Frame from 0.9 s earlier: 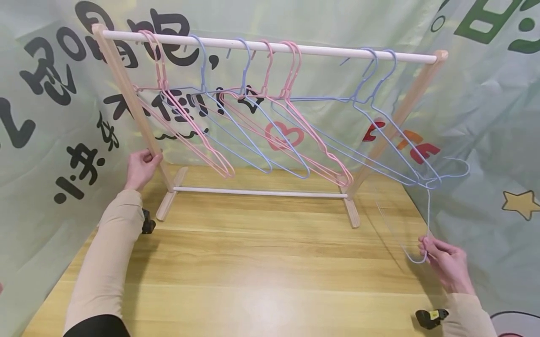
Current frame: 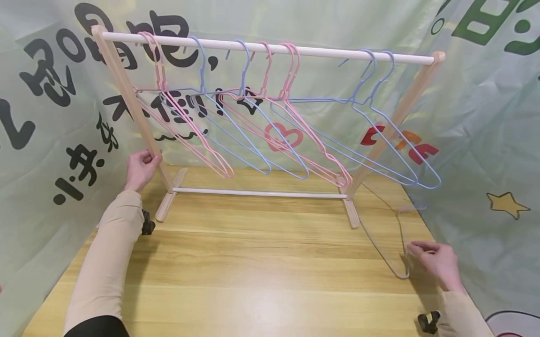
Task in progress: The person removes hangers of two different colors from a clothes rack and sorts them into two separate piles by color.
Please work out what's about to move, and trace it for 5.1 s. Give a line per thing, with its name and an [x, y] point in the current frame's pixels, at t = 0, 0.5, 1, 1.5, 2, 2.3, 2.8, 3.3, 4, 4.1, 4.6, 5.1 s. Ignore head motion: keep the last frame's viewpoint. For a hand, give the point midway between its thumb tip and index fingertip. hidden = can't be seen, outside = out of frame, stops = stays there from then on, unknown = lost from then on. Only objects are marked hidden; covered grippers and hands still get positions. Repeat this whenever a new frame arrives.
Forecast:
blue wire hanger: [370, 129] [370, 129] [367, 130] [374, 127] [379, 126] [382, 119] [392, 110] [408, 119] [434, 156] [439, 162] [440, 179] [409, 206]
right hand: [416, 246] [439, 164] [419, 174] [427, 171] [426, 175] [422, 171] [421, 167] [428, 183] [424, 219] [423, 223] [426, 237] [422, 255]

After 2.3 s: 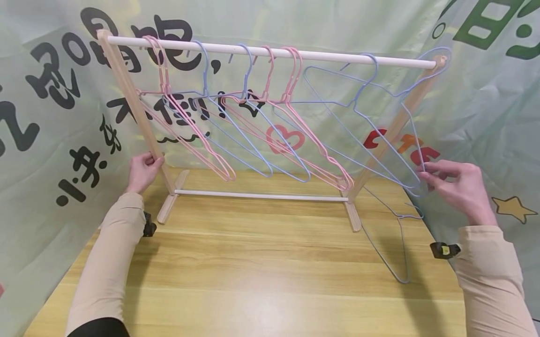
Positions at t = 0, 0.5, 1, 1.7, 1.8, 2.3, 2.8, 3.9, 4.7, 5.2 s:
blue wire hanger: [384, 123] [394, 114] [410, 122] [436, 159] [441, 165] [442, 183] [411, 209] [392, 228] stops
blue wire hanger: [352, 131] [352, 131] [352, 131] [352, 131] [352, 131] [352, 131] [352, 131] [352, 131] [350, 133] [340, 132]
right hand: [424, 175] [423, 171] [430, 187] [426, 223] [426, 227] [428, 241] [424, 259] [417, 263] [410, 178] [393, 184]

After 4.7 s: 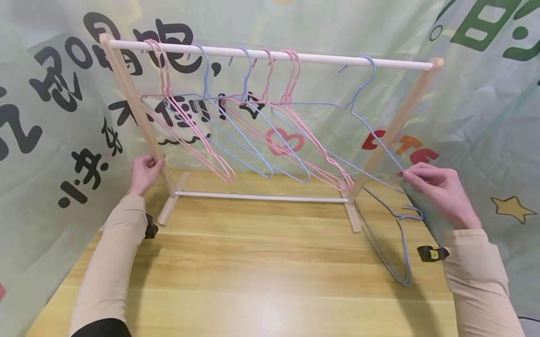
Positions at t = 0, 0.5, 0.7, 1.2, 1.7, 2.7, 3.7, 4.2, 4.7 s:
blue wire hanger: [349, 134] [340, 133] [339, 130] [347, 121] [351, 129] [412, 155] [442, 176] [425, 189] [404, 210]
right hand: [408, 178] [392, 185] [388, 186] [385, 185] [386, 194] [407, 228] [416, 242] [419, 251] [419, 265]

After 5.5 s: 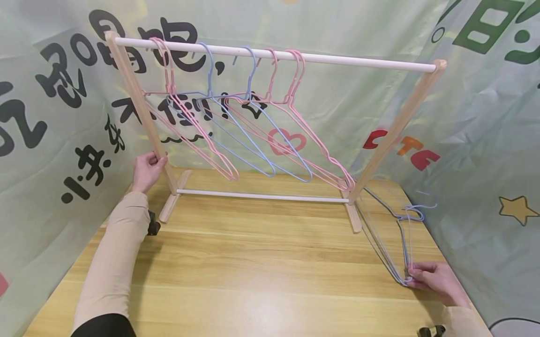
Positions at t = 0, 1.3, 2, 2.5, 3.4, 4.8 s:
pink wire hanger: [293, 133] [293, 133] [293, 132] [302, 133] [309, 135] [311, 172]
right hand: [413, 274] [351, 173] [332, 159] [343, 159] [351, 165] [350, 200]

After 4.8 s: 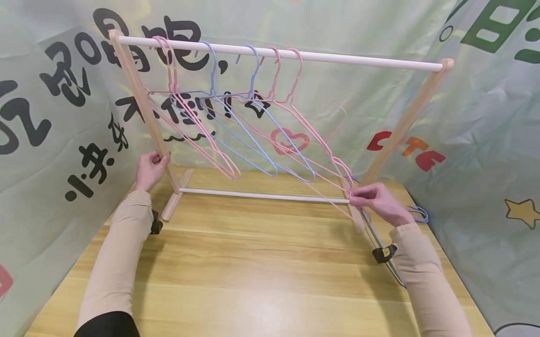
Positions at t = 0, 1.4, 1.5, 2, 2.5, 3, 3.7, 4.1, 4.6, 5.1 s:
pink wire hanger: [314, 172] [252, 252] [249, 254] [243, 255] stops
right hand: [353, 201] [302, 260] [299, 260] [299, 252] [325, 202] [344, 164] [347, 169] [353, 165] [347, 170] [352, 174]

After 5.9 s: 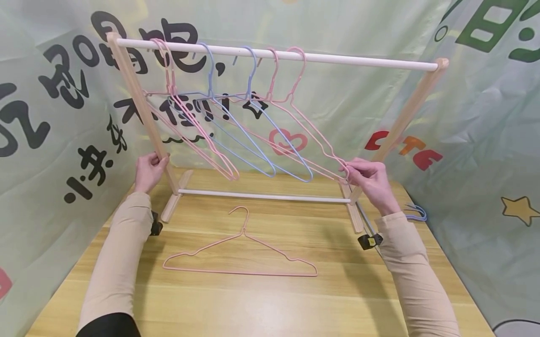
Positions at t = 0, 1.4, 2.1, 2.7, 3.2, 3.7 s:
pink wire hanger: [294, 130] [311, 141] [293, 201] [253, 240] [244, 252] [242, 254]
right hand: [346, 169] [360, 182] [348, 231] [324, 254] [311, 254] [344, 166]

